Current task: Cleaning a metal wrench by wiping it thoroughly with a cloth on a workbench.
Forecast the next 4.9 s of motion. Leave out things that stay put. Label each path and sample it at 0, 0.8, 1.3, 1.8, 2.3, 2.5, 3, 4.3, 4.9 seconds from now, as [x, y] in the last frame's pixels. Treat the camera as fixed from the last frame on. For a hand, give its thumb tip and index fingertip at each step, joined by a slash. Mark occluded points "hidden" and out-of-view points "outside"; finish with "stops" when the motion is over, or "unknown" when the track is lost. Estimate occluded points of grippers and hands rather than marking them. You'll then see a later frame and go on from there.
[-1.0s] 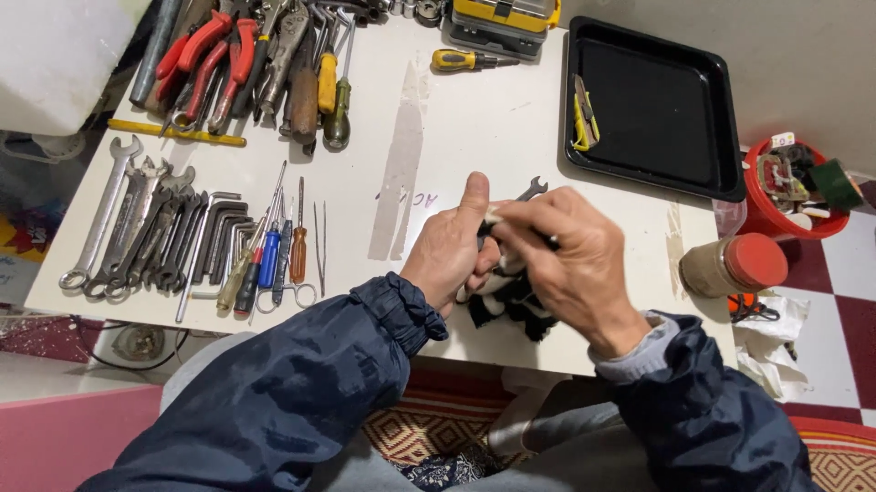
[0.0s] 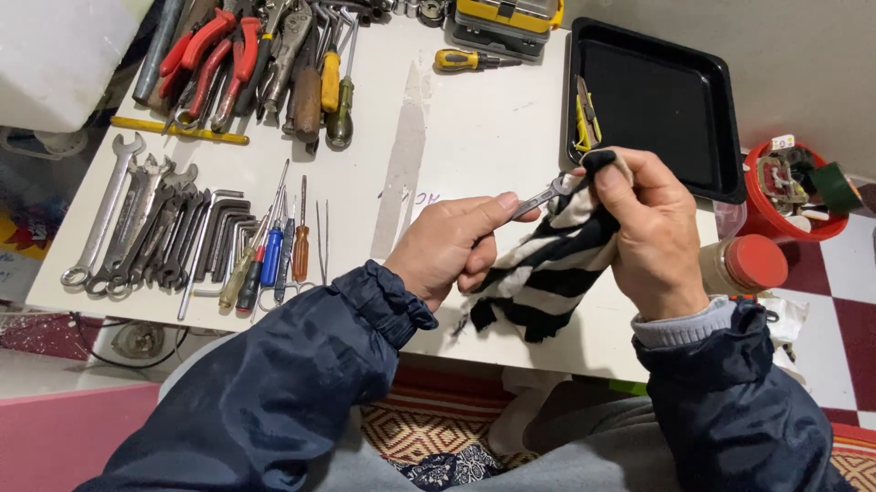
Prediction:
small open-end metal wrench: [526, 206] [525, 213] [524, 211] [522, 210] [521, 209] [528, 214] [507, 196] [520, 194] [522, 209]
black and white striped cloth: [550, 260] [539, 273] [551, 258] [545, 263] [526, 265] [548, 264] [533, 283] [521, 287] [533, 279]
left hand: [512, 197]/[531, 213] [523, 233]/[518, 233] [524, 239]/[521, 235] [524, 243]/[522, 237] [516, 215]/[528, 216] [518, 221]/[529, 223] [532, 208]/[531, 200] [511, 246]/[525, 229] [514, 256]/[525, 232]
right hand: [599, 165]/[592, 155] [542, 200]/[538, 186] [580, 185]/[575, 176] [561, 188]/[553, 179] [553, 195]/[549, 181] [584, 182]/[577, 169] [555, 204]/[556, 190] [522, 230]/[522, 203] [548, 200]/[544, 185]

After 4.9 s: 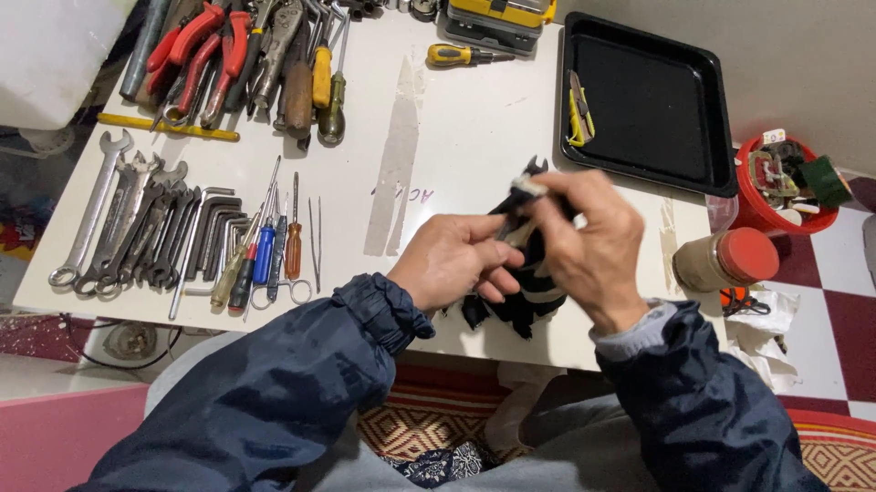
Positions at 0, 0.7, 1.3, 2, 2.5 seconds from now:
small open-end metal wrench: [512, 204] [516, 198] [520, 222] [528, 220] [530, 218]
black and white striped cloth: [524, 273] [524, 275] [549, 234] [548, 237] [537, 235]
left hand: [505, 250]/[515, 226] [502, 251]/[513, 232] [508, 259]/[520, 235] [511, 251]/[519, 235] [519, 250]/[514, 253]
right hand: [537, 194]/[533, 179] [520, 212]/[511, 199] [579, 173]/[577, 156] [583, 174]/[583, 142] [555, 169]/[554, 159]

